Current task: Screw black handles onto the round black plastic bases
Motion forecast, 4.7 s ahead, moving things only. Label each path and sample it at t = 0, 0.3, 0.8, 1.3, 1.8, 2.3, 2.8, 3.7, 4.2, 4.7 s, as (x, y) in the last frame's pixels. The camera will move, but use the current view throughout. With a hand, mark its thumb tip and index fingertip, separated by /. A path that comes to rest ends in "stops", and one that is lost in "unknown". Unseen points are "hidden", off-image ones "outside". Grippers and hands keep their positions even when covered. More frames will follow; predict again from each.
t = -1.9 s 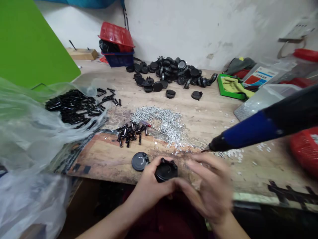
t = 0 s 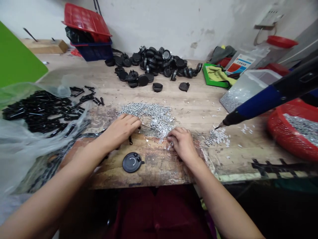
round black plastic base: (132, 162) (132, 162) (132, 162) (132, 162) (132, 162) (134, 162) (133, 161) (137, 169) (137, 174) (138, 175)
black handle: (131, 139) (147, 142) (147, 154) (147, 153) (123, 164) hidden hidden (134, 163) hidden hidden
left hand: (138, 129)/(141, 130) (150, 141)/(148, 135) (151, 152)/(147, 147) (152, 157)/(152, 149) (132, 162)/(132, 159) (134, 162)/(136, 160) (132, 166)/(137, 159) (133, 165)/(135, 160) (133, 169)/(137, 164) (135, 170)/(138, 166)
right hand: (170, 137)/(168, 139) (164, 140)/(166, 139) (156, 142)/(157, 142) (151, 149)/(154, 146) (143, 158)/(141, 151) (137, 160)/(132, 157) (138, 160)/(133, 157) (133, 185)/(140, 152) (136, 192)/(134, 162) (135, 192)/(136, 161)

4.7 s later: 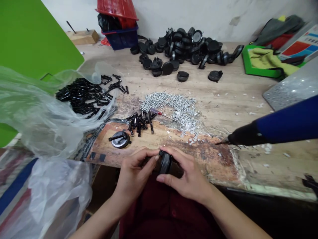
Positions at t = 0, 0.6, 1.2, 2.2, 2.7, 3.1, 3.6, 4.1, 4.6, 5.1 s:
round black plastic base: (165, 164) (166, 164) (172, 161) (178, 159) (188, 148) (191, 141) (192, 141) (191, 144) (193, 149) (192, 150)
black handle: hidden hidden hidden hidden (190, 144) (192, 145) (200, 146) (195, 153) (197, 159) (196, 158)
left hand: (158, 159)/(161, 155) (158, 158)/(161, 154) (164, 154)/(162, 151) (169, 154)/(168, 150) (185, 147)/(184, 148) (181, 120)/(181, 122) (183, 121)/(181, 124) (187, 140)/(192, 139) (189, 145)/(192, 147) (183, 153)/(195, 147)
right hand: (158, 179)/(160, 150) (160, 180)/(161, 150) (165, 177)/(169, 148) (173, 173)/(181, 138) (191, 151)/(186, 139) (198, 143)/(193, 132) (200, 141)/(196, 132) (195, 145)/(195, 133) (198, 148)/(196, 137) (194, 149)/(194, 138)

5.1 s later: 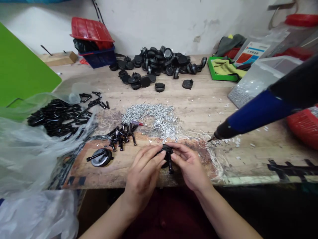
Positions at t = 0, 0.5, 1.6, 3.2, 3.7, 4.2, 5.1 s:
blue and black electric screwdriver: (271, 105) (271, 105) (271, 105) (306, 111) (287, 142) (253, 202) (247, 209)
round black plastic base: (165, 157) (137, 164) (129, 154) (162, 165) (161, 165) stops
black handle: (170, 164) (140, 155) (125, 145) (158, 154) stops
left hand: (159, 161)/(167, 154) (144, 167)/(136, 150) (133, 154)/(134, 148) (170, 166)/(167, 157) (171, 164)/(167, 159) (170, 164)/(166, 160) (170, 164)/(164, 162)
right hand: (169, 156)/(168, 145) (143, 160)/(143, 154) (137, 142)/(136, 143) (278, 112)/outside unknown

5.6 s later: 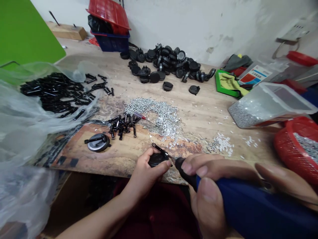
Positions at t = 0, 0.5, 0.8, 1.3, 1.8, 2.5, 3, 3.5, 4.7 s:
blue and black electric screwdriver: (256, 206) (247, 201) (246, 202) (265, 145) (279, 100) stops
round black base with handle: (98, 142) (98, 142) (98, 142) (98, 142) (98, 142) (78, 149) hidden hidden hidden
round black plastic base: (158, 159) (159, 160) (159, 163) (158, 164) (153, 166) hidden hidden hidden hidden
black handle: (160, 149) (160, 150) (162, 155) (159, 155) (154, 158) hidden hidden hidden hidden
round black plastic base: (167, 86) (167, 86) (167, 86) (167, 86) (167, 86) (167, 86) (167, 86) (167, 86) (154, 68)
left hand: (171, 160)/(163, 159) (172, 162)/(164, 160) (172, 166)/(164, 165) (170, 166)/(162, 164) (164, 173)/(159, 160) unknown
right hand: (202, 176)/(218, 178) (191, 172)/(237, 158) (190, 178)/(228, 172) unknown

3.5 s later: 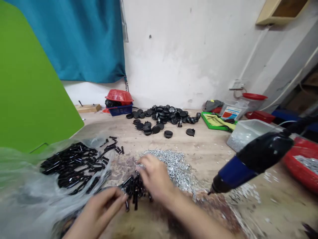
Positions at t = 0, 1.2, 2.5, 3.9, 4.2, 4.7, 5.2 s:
round black plastic base: hidden (149, 128) outside (138, 219) (145, 225) (150, 224) (150, 224)
round black plastic base: hidden (150, 124) outside stops
round black plastic base: (168, 134) (157, 126) (205, 235) outside (186, 230) (194, 232) (194, 232)
left hand: (131, 188)/(129, 194) (151, 136)/(149, 127) (130, 231)/(136, 236) (133, 212)/(133, 206) (142, 212)/(138, 214) (151, 195)/(156, 197) (156, 195)/(156, 199)
right hand: (138, 169)/(135, 167) (158, 129)/(160, 125) (197, 205)/(190, 212) outside/(183, 233) outside/(177, 224) (200, 200)/(194, 200) (185, 196)/(182, 199)

